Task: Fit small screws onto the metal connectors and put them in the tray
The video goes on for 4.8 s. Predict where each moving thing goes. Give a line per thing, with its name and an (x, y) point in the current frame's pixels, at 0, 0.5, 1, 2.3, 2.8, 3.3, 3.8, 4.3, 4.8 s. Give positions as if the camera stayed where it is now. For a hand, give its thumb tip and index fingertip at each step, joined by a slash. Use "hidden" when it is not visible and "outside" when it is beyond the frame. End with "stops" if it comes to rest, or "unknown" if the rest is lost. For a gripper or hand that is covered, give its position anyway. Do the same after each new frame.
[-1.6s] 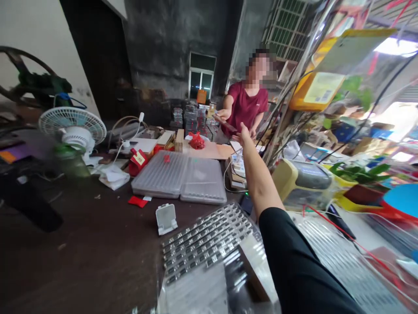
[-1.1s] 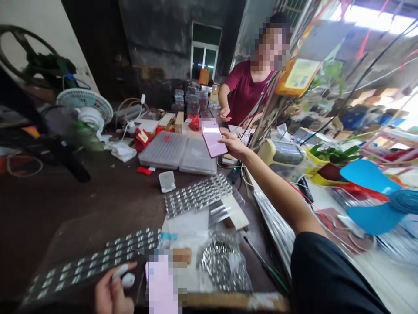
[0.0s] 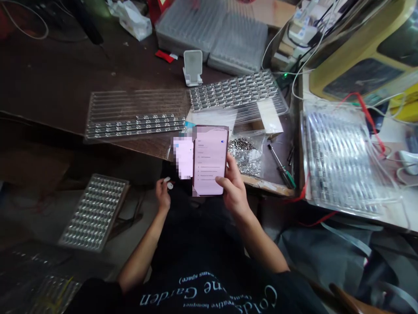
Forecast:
smartphone in red case: (211, 161) (209, 165) (210, 168) (209, 173) (209, 173) (209, 174) (210, 169) stops
right hand: (214, 175)/(218, 149) (213, 177)/(216, 156) (214, 178)/(217, 157) (219, 172)/(216, 166) (219, 172)/(216, 167) (219, 172)/(216, 167) (205, 200)/(215, 157) (200, 199)/(210, 158) (209, 183)/(216, 158)

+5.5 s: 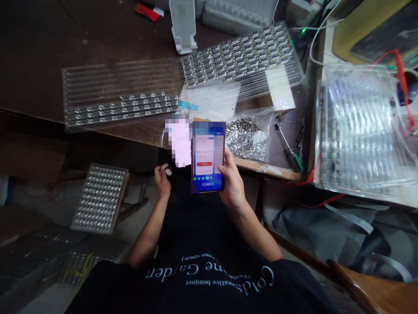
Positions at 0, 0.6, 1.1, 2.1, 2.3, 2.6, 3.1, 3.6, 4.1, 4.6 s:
smartphone in red case: (208, 157) (209, 158) (212, 163) (211, 172) (212, 174) (212, 173) (211, 173) (211, 172) (212, 164) (212, 168)
right hand: (217, 164)/(216, 147) (213, 163)/(216, 147) (220, 168)/(219, 153) (215, 186)/(218, 163) (208, 183)/(217, 164) (213, 178)/(217, 164) (220, 173)/(217, 165) (222, 173)/(218, 164) (207, 193)/(218, 155) (214, 179)/(219, 160)

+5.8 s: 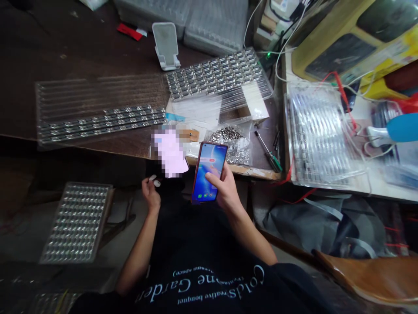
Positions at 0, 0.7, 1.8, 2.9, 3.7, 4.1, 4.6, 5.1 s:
smartphone in red case: (210, 172) (209, 173) (207, 173) (204, 172) (202, 168) (203, 165) (211, 155) (215, 151)
right hand: (204, 171)/(210, 159) (215, 166)/(211, 159) (216, 166)/(210, 158) (214, 170)/(210, 165) (218, 180)/(210, 158) (216, 174)/(210, 155) (218, 150)/(215, 143) (222, 147)/(220, 139)

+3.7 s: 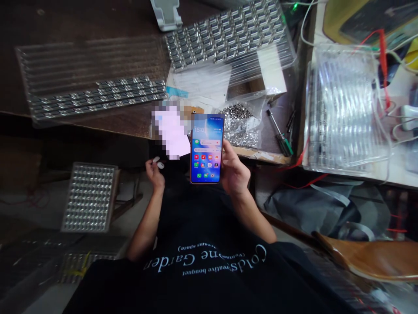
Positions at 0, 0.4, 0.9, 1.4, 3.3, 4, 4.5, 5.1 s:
smartphone in red case: (206, 149) (208, 146) (217, 136) (221, 132) (240, 138) (240, 136) (237, 142) (246, 150)
white ear-hook earbud: (159, 163) (159, 163) (160, 164) (160, 164) (166, 201) (158, 171) stops
left hand: (153, 161)/(155, 161) (154, 160)/(156, 162) (155, 161)/(158, 160) (153, 161)/(157, 161) (157, 193)/(180, 195) (158, 168)/(157, 167) stops
right hand: (224, 162)/(215, 138) (222, 156)/(216, 135) (225, 129)/(222, 122) (229, 126)/(228, 118) (247, 136)/(246, 126) (253, 138)/(249, 125) (256, 132)/(232, 121) (271, 140)/(233, 128)

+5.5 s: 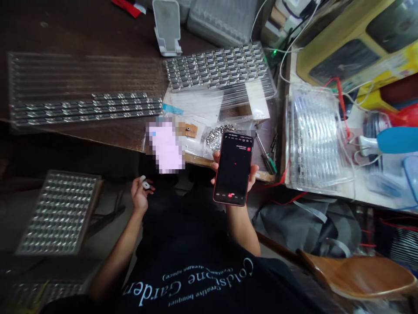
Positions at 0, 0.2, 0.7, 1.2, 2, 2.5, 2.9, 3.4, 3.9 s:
smartphone in red case: (234, 168) (239, 170) (238, 172) (224, 154) (221, 144) stops
right hand: (256, 164)/(225, 147) (257, 162)/(227, 147) (260, 164)/(225, 149) (243, 146)/(218, 137) (228, 146)/(220, 135) (227, 147)/(221, 132) (225, 147)/(220, 131) (226, 149)/(219, 136) (226, 149)/(220, 138)

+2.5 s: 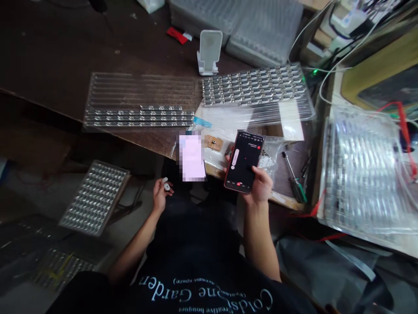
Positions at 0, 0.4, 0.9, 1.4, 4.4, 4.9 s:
smartphone in red case: (244, 161) (244, 161) (244, 163) (244, 163) (243, 165) (253, 165)
right hand: (252, 166)/(247, 149) (251, 165)/(246, 148) (252, 167)/(245, 153) (252, 168)/(246, 154) (252, 168)/(247, 156) (272, 162)/(256, 152)

